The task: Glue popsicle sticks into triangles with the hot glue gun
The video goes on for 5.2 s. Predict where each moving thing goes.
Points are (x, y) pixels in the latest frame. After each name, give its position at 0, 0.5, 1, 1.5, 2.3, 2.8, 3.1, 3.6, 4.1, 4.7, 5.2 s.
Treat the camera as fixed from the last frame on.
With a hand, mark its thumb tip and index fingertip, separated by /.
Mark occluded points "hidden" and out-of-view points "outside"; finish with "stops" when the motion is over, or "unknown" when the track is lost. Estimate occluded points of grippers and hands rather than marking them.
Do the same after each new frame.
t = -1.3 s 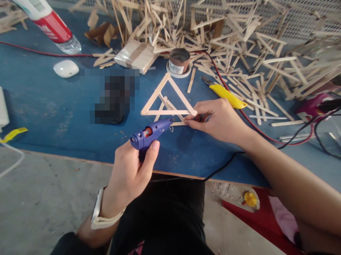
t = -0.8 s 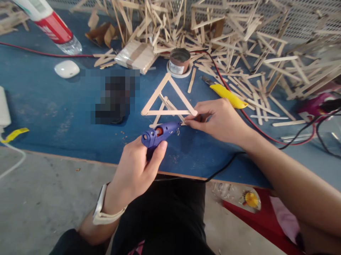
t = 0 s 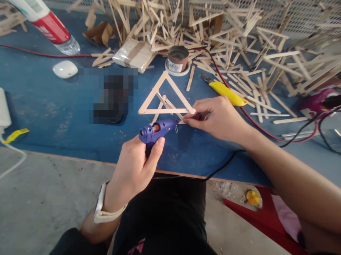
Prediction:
blue hot glue gun: (158, 131) (158, 131) (158, 131) (158, 131) (158, 131) (158, 131) (158, 133) (158, 133) (157, 134) (159, 135) (159, 138)
left hand: (160, 139)/(156, 155) (160, 139)/(156, 156) (161, 138)/(156, 156) (162, 139)/(157, 156) (161, 139)/(154, 159) (160, 139)/(154, 160) (160, 140)/(154, 161) (161, 140)/(154, 160) (160, 141)/(154, 161) (160, 144)/(151, 163) (160, 146)/(154, 162)

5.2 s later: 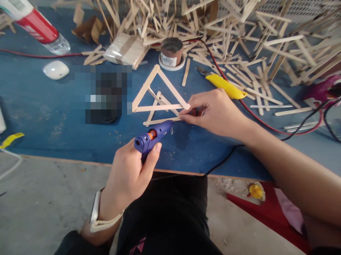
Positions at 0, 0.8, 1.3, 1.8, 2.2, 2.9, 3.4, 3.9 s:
left hand: (155, 145)/(149, 161) (156, 148)/(152, 157) (157, 145)/(155, 153) (158, 141)/(156, 146) (155, 140)/(153, 151) (156, 140)/(153, 155) (156, 141)/(156, 148) (155, 142)/(156, 147)

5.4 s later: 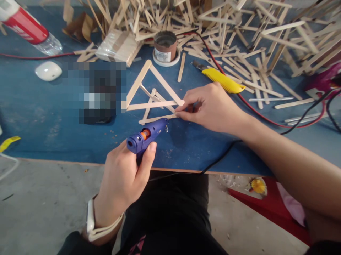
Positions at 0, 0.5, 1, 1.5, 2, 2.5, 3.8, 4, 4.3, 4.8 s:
left hand: (148, 143)/(143, 163) (149, 147)/(145, 161) (146, 146)/(142, 157) (149, 143)/(146, 154) (150, 141)/(149, 149) (150, 141)/(148, 147) (151, 140)/(152, 140) (151, 141)/(152, 140) (152, 141)/(152, 139) (149, 142)/(150, 143)

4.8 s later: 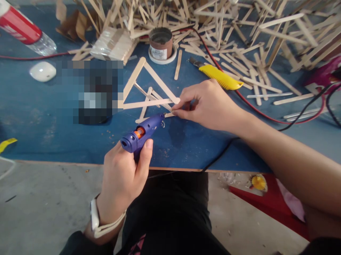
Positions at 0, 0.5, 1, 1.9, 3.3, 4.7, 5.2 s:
blue hot glue gun: (142, 134) (143, 135) (144, 135) (141, 136) (143, 133) (147, 139) (148, 141)
left hand: (146, 142)/(146, 142) (147, 143)/(149, 144) (146, 143)/(148, 147) (143, 143)/(144, 152) (147, 142)/(147, 143) (151, 145)/(146, 154) (151, 147)/(145, 157)

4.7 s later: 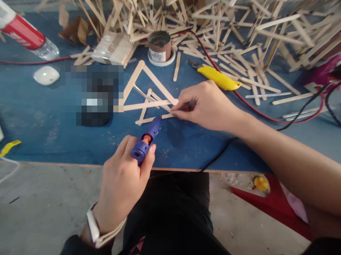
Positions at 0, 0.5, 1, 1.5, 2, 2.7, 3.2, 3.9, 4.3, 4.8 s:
blue hot glue gun: (147, 140) (148, 142) (152, 144) (155, 147) (161, 145) (172, 147) (166, 151) (142, 159) (133, 157) (154, 173)
left hand: (151, 146)/(145, 154) (150, 148)/(145, 158) (152, 150)/(146, 160) (150, 153)/(150, 143) (148, 153)/(152, 141) (151, 154)/(154, 151) (148, 158)/(153, 149) (149, 163)/(151, 156) (148, 159)/(149, 160) (179, 172)/(175, 173)
right hand: (175, 112)/(173, 116) (174, 113)/(173, 115) (174, 112)/(173, 115) (174, 113)/(173, 115) (175, 112)/(173, 115) (174, 112)/(172, 114) (174, 113)/(173, 115) (173, 113)/(173, 116) (173, 114)/(172, 116) (169, 115)/(184, 116)

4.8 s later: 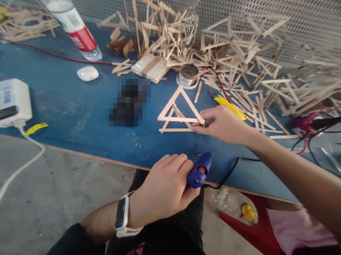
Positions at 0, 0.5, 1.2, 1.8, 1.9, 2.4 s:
blue hot glue gun: (200, 170) (229, 162) (244, 150) (245, 176) stops
left hand: (197, 178)/(191, 179) (226, 171)/(219, 165) (254, 160)/(236, 151) (235, 183)/(224, 168) (204, 163)/(197, 163) (154, 119)/(155, 121)
right hand: (191, 128)/(204, 132) (191, 129)/(198, 130) (192, 128)/(200, 131) (195, 127)/(199, 132) (195, 130)/(194, 133) (193, 131)/(195, 134)

